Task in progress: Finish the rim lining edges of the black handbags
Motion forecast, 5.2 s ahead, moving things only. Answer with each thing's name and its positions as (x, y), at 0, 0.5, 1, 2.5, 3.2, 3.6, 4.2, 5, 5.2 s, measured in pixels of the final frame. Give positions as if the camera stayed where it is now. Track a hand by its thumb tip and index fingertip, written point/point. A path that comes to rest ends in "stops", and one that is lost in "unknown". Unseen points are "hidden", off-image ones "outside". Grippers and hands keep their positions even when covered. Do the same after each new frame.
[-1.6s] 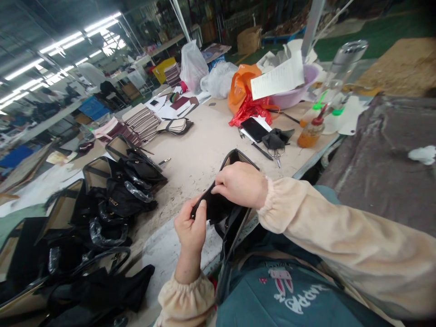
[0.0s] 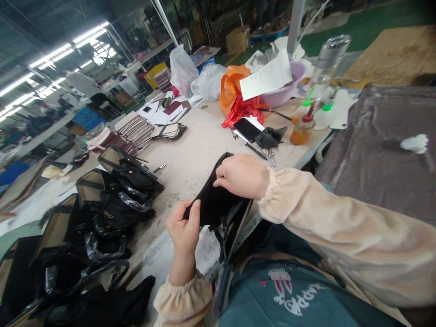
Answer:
left hand: (198, 203)/(198, 205) (198, 203)/(197, 203) (200, 203)/(198, 204) (194, 199)/(193, 197) (195, 198)/(195, 193) (200, 192)/(200, 189) (200, 186)/(200, 189) stops
right hand: (215, 182)/(221, 181) (213, 180)/(220, 179) (213, 178)/(220, 177) (208, 198)/(212, 201) (210, 184)/(216, 186) (209, 180)/(215, 180) (211, 176)/(215, 176) (210, 173)/(217, 174) (210, 173)/(217, 173)

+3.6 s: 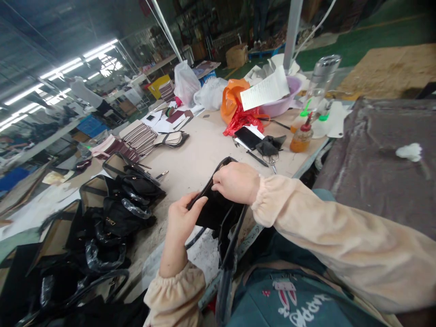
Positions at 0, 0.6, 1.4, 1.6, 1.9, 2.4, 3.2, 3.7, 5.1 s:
black handbag: (221, 213) (220, 209) (221, 210) (222, 210) (222, 209) (223, 212) (224, 208) (225, 208) (228, 206)
left hand: (204, 198)/(204, 195) (204, 192)/(203, 195) (204, 193)/(205, 195) (204, 193)/(205, 195) (205, 193)/(205, 196) (207, 194)/(206, 201) (213, 183)/(210, 192) (215, 183)/(210, 194) (219, 172)/(220, 177)
right hand: (214, 185)/(218, 186) (216, 182)/(219, 183) (214, 179)/(221, 180) (214, 179)/(220, 180) (214, 178)/(220, 178) (214, 178)/(221, 179) (225, 176)/(230, 177) (224, 172)/(229, 173) (234, 163)/(230, 153)

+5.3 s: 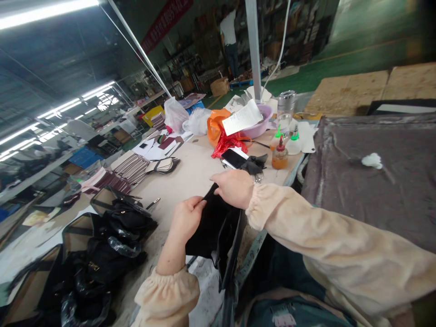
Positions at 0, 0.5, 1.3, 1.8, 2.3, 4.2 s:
black handbag: (215, 234) (216, 233) (219, 236) (218, 237) (218, 233) (192, 238)
left hand: (205, 201)/(208, 205) (206, 201)/(208, 206) (208, 193)/(207, 201) (206, 191)/(205, 199) (201, 190)/(202, 199) unknown
right hand: (216, 190)/(214, 184) (215, 188)/(214, 186) (215, 191)/(210, 182) (242, 256)/(227, 235) (231, 306)/(233, 286) (209, 215)/(204, 208)

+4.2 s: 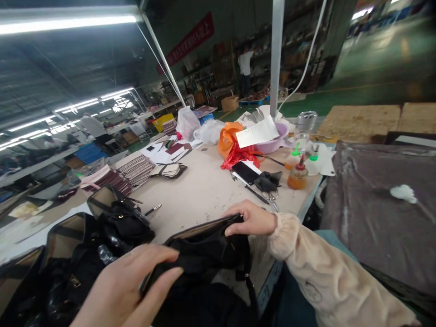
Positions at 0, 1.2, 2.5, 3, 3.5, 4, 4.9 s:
black handbag: (204, 263) (215, 256) (225, 256) (225, 256) (226, 254) (230, 253) (230, 254)
right hand: (227, 235)/(220, 226) (229, 220)/(225, 213) (234, 221)/(229, 209) (233, 213)/(229, 222) (242, 221)/(227, 209) (242, 226)/(227, 204) (243, 228)/(227, 207)

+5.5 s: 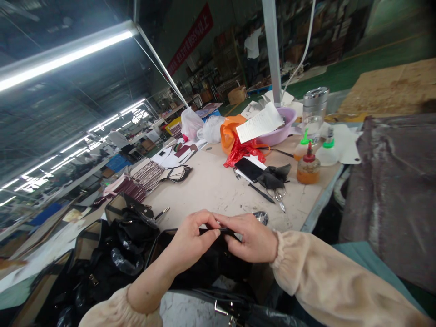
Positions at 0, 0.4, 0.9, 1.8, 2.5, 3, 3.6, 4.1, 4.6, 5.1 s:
black handbag: (211, 269) (211, 270) (209, 279) (211, 278) (202, 280) (201, 282) (201, 281) (202, 279) (202, 280) (201, 284)
left hand: (217, 231)/(219, 233) (220, 230)/(218, 235) (209, 241)/(209, 228) (211, 242)/(218, 237) (206, 237)/(211, 243) (205, 238)/(209, 243) (200, 237)/(202, 240) (200, 233)/(201, 237) stops
right hand: (231, 240)/(208, 217) (232, 240)/(208, 218) (232, 237)/(211, 213) (229, 234)/(211, 213) (223, 237)/(210, 237) (217, 236)/(204, 234) (215, 234)/(213, 235) (214, 230)/(209, 227) (213, 230)/(212, 231) (212, 234)/(206, 229)

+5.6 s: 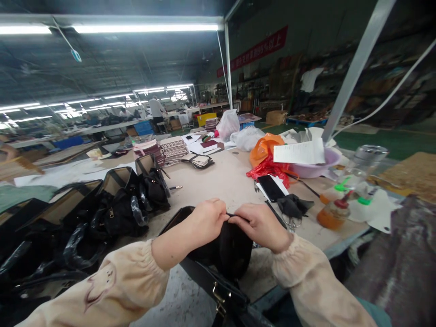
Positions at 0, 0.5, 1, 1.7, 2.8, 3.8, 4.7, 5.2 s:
black handbag: (217, 256) (216, 249) (212, 247) (211, 248) (217, 247) (223, 242) (218, 246) (220, 244)
left hand: (226, 216)/(225, 220) (216, 215)/(210, 220) (212, 211)/(208, 217) (213, 211)/(207, 216) (213, 215)/(208, 219) (221, 207)/(213, 210) (218, 208)/(211, 213) (218, 207)/(210, 212)
right hand: (232, 220)/(237, 225) (235, 216)/(239, 221) (233, 215)/(238, 222) (233, 216)/(241, 224) (234, 214)/(240, 220) (242, 212)/(248, 219) (231, 216)/(236, 213) (230, 213)/(238, 219)

